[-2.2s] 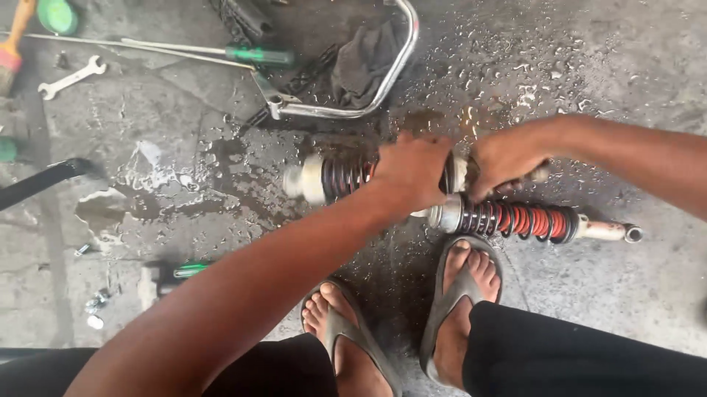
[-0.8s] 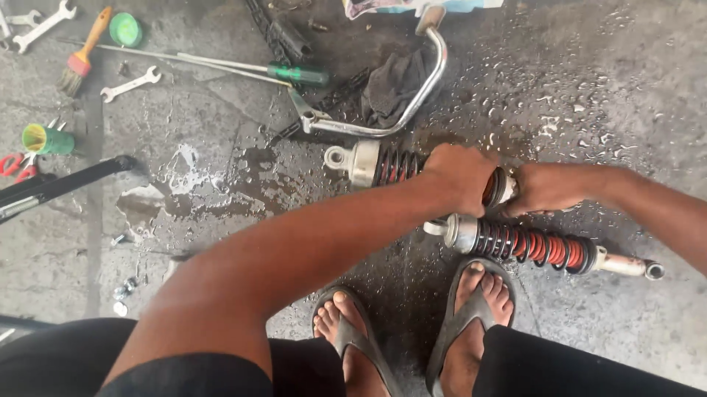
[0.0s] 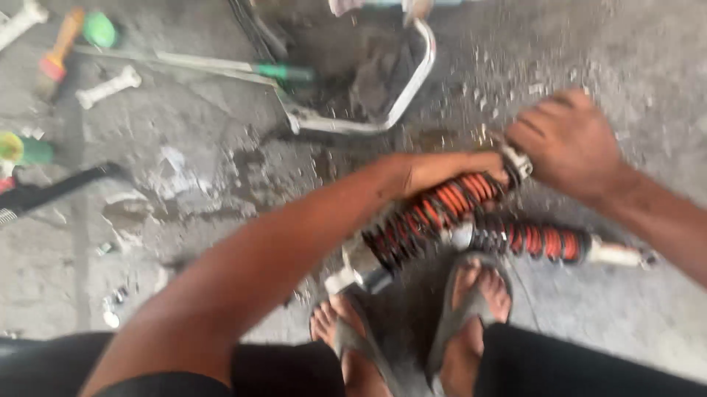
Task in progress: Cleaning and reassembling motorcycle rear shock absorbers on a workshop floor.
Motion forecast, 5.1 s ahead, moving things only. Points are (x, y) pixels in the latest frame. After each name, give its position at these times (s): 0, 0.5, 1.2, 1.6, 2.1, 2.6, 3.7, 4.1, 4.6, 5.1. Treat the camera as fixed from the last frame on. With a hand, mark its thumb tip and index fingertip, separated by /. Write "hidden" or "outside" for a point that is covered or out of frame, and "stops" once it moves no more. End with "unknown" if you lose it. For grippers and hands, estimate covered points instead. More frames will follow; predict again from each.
shock absorber with red and black spring: (453, 201) (431, 189) (397, 187) (389, 177) (378, 181) (384, 181) (378, 174) (382, 182) stops
worn gray sandpaper piece: hidden hidden (531, 149) (543, 168) (508, 154) (472, 139) (472, 134) (447, 149) (443, 148) (439, 148)
left hand: (500, 175)/(496, 192) (476, 222)/(462, 176) (436, 212)/(420, 168) (423, 197)/(409, 149) (419, 196)/(417, 142) (421, 198)/(419, 142) (416, 190)/(410, 136) stops
right hand: (511, 144)/(511, 142) (515, 215)/(522, 201) (512, 180)/(507, 151) (549, 156)/(532, 159) (496, 151)/(488, 146) (463, 175)/(450, 150) (467, 159)/(447, 136) (449, 177)/(436, 144) (438, 175)/(430, 127) (447, 167)/(435, 144)

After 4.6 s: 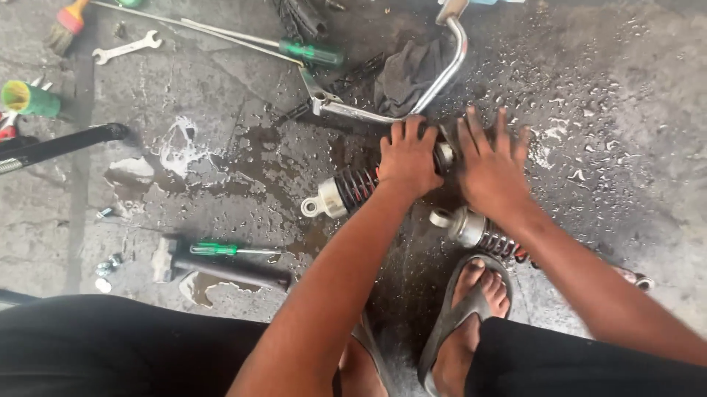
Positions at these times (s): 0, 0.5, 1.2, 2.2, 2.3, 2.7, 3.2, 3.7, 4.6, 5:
worn gray sandpaper piece: (471, 147) (467, 146) (488, 156) (471, 144) (470, 139) (476, 145) (479, 141) (474, 139) (466, 148) (465, 149)
left hand: (440, 185)/(435, 133) (441, 183)/(437, 131) (445, 187)/(444, 130) (448, 180)/(451, 133) (447, 180)/(450, 135) stops
right hand: (462, 173)/(460, 123) (473, 166)/(463, 141) (496, 168)/(492, 146) (487, 164)/(476, 134) (476, 168)/(471, 133) (478, 161)/(468, 144) (483, 154)/(476, 134) (481, 165)/(464, 144) (481, 168)/(466, 146) (480, 155)/(477, 132)

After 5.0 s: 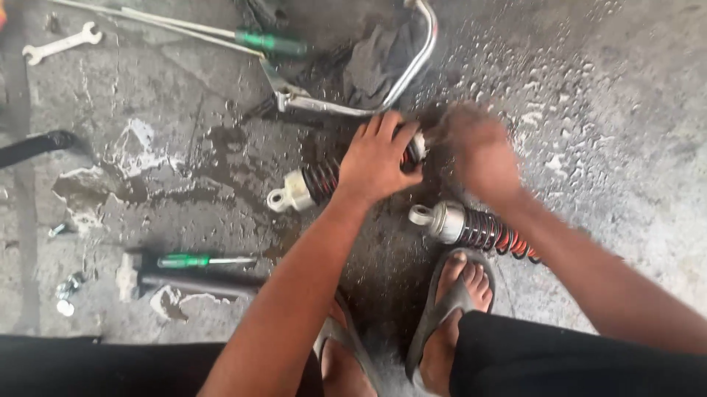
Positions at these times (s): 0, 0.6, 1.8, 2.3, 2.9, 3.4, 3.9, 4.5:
worn gray sandpaper piece: (434, 143) (433, 145) hidden (461, 131) hidden hidden (439, 139) (465, 133)
right hand: (450, 148)/(446, 125) (450, 157)/(436, 132) (434, 172)/(436, 124) (471, 150)/(458, 127) (462, 143)/(457, 117) (450, 156)/(440, 126) (445, 157)/(438, 136) (466, 133)/(457, 129)

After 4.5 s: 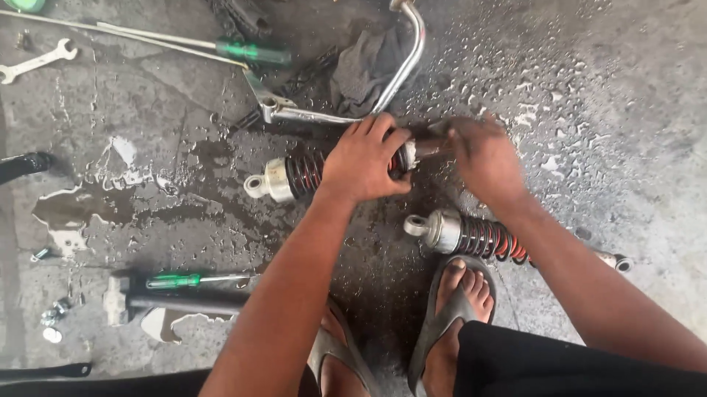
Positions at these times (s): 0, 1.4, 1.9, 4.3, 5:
worn gray sandpaper piece: (453, 132) (560, 112) (545, 114) hidden (572, 64)
dark rounded sandpaper piece: hidden hidden hidden (399, 183) (423, 185)
left hand: (405, 188)/(405, 134) (410, 180)/(415, 136) (410, 179)/(411, 134) (407, 173)/(402, 133) (402, 177)/(407, 134)
right hand: (454, 132)/(445, 128) (466, 183)/(471, 141) (536, 123)/(544, 105) outside (450, 195)/(432, 172)

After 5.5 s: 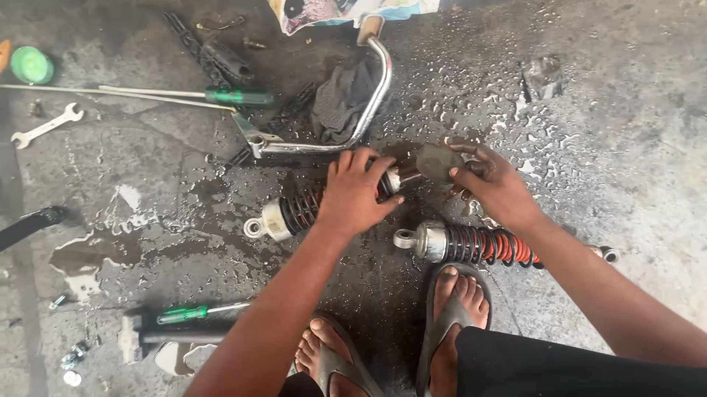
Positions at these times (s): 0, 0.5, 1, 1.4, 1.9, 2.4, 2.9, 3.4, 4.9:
dark rounded sandpaper piece: (439, 163) (421, 160) (433, 151) (496, 116) (473, 150) (476, 157) (466, 146) (486, 137) (484, 108)
right hand: (452, 176)/(449, 150) (427, 181)/(419, 158) (426, 188)/(416, 158) (482, 139)/(475, 124) (484, 159)/(471, 145) (473, 190)/(472, 159) (468, 188)/(469, 147) (479, 142)/(486, 131) (501, 99)/(500, 93)

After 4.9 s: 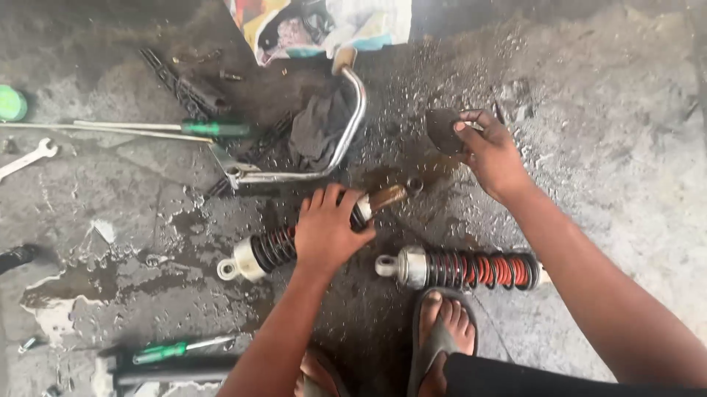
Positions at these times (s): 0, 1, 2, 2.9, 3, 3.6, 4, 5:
dark rounded sandpaper piece: (445, 130) (371, 192) (372, 183) (380, 193) (382, 181) (386, 180) (389, 179) (404, 163)
left hand: (370, 225)/(358, 192) (367, 226)/(353, 188) (374, 227)/(353, 190) (376, 232)/(356, 193) (376, 231)/(356, 194) (375, 220)/(358, 185) (370, 233)/(352, 183) (363, 237)/(343, 194)
right hand: (460, 122)/(459, 115) (389, 216)/(373, 198) (377, 210)/(369, 182) (391, 202)/(379, 191) (398, 210)/(378, 187) (385, 214)/(371, 184) (404, 202)/(386, 178) (411, 187)/(400, 159)

